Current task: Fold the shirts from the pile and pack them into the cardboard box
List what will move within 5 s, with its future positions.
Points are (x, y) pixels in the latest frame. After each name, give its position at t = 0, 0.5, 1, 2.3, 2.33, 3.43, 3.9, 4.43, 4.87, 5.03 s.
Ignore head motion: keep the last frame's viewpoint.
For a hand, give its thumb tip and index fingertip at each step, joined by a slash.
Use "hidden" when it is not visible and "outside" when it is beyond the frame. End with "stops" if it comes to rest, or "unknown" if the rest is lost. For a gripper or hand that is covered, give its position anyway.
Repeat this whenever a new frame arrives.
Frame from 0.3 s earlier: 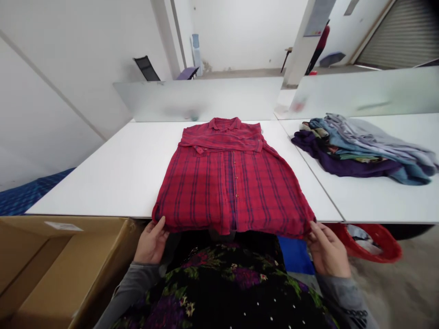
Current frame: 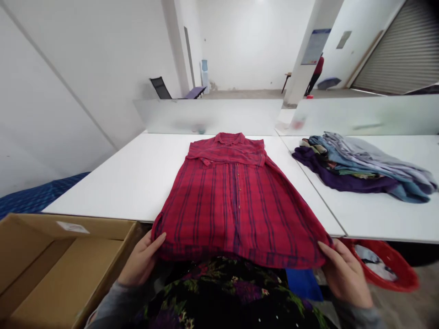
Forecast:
red plaid shirt: (235, 196) (232, 172) (231, 159) (232, 180) (232, 179) (222, 184) (231, 183) (163, 198) outside outside
left hand: (168, 235)/(168, 225) (158, 169)/(160, 167) (181, 157)/(176, 160) (232, 184)/(231, 172) (236, 186)/(234, 173) (206, 209)/(210, 205) (203, 191)/(193, 192) (138, 209)/(135, 207) outside outside
right hand: (321, 244)/(318, 236) (320, 168)/(319, 164) (265, 156)/(266, 153) (268, 177)/(272, 180) (267, 176)/(269, 178) (227, 185)/(232, 190) unknown

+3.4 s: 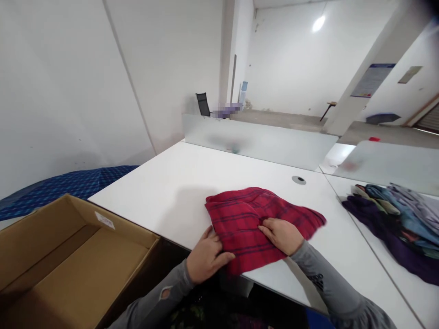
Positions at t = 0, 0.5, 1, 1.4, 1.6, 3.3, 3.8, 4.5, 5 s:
red plaid shirt: (257, 227) (266, 232) (160, 250) outside (10, 278) hidden hidden hidden (121, 271)
light gray button-up shirt: (418, 206) (418, 206) (418, 206) (418, 206) (418, 206) (418, 206) outside (273, 216) (277, 217)
left hand: (235, 255)/(238, 248) (231, 225)/(219, 221) (166, 233)/(164, 229) outside outside unknown

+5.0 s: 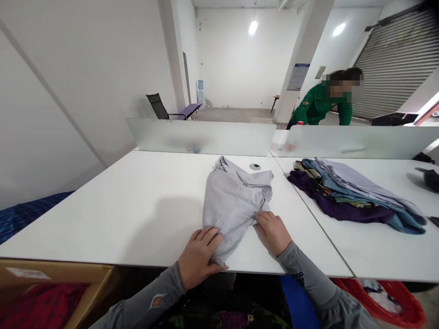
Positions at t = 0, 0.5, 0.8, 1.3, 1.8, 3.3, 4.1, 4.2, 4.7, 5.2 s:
light gray button-up shirt: (233, 203) (230, 202) (217, 202) (228, 182) (241, 190) (223, 196) (222, 215) (222, 215) (222, 216) (226, 214)
left hand: (228, 270)/(225, 237) (202, 228)/(208, 218) (182, 214)/(184, 209) (130, 164)/(140, 150) (108, 112)/(127, 104) (166, 197)/(160, 206) (166, 206)/(162, 209) (172, 213)/(168, 212) (151, 221)/(151, 220) (206, 220)/(206, 204)
right hand: (259, 223)/(254, 219) (233, 232)/(229, 213) (231, 207)/(225, 203) (312, 131)/(306, 104) (336, 81)/(339, 53) (261, 224)/(257, 214) (278, 240)/(277, 231) (260, 245)/(259, 237) (282, 219)/(280, 221) (279, 189)/(274, 186)

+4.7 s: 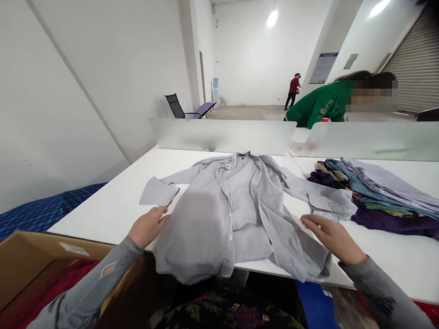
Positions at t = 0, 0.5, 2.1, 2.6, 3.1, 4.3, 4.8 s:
left hand: (170, 214)/(170, 213) (220, 217)/(221, 202) (212, 187)/(213, 176) (228, 202)/(230, 203) (260, 257)/(262, 254) (168, 250)/(178, 243) (203, 274)/(205, 260)
right hand: (301, 222)/(298, 224) (298, 191)/(291, 187) (257, 161)/(255, 161) (279, 248)/(280, 250) (295, 214)/(297, 217) unknown

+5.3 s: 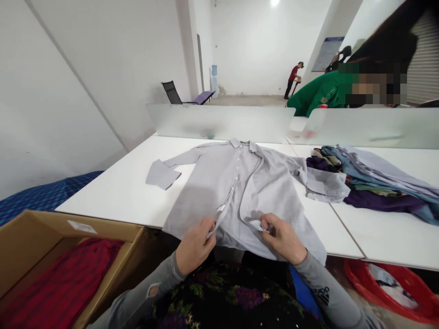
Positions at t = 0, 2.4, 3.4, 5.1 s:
left hand: (211, 232)/(213, 234) (225, 225)/(228, 228) (226, 212)/(226, 212) (229, 237)/(247, 230)
right hand: (263, 230)/(267, 230) (241, 174)/(243, 165) (229, 187)/(233, 191) unknown

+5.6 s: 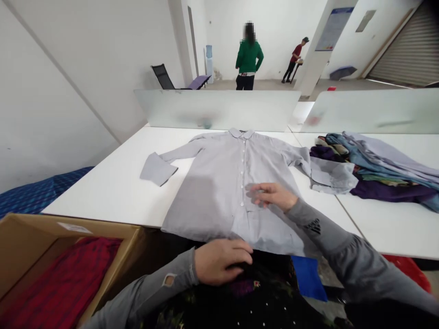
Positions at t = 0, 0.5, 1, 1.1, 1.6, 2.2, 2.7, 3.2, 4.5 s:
left hand: (238, 261)/(249, 257) (180, 216)/(179, 220) (208, 184)/(211, 180) (216, 168)/(219, 162) (212, 152)/(209, 146) (245, 183)/(247, 173) (253, 182)/(254, 172) (253, 181)/(254, 170) (214, 146)/(218, 144)
right hand: (255, 193)/(252, 188) (311, 231)/(313, 235) (301, 171)/(297, 169) (288, 161)/(286, 155) (277, 158)/(277, 152) (276, 176)/(274, 170) (354, 170)/(352, 173) unknown

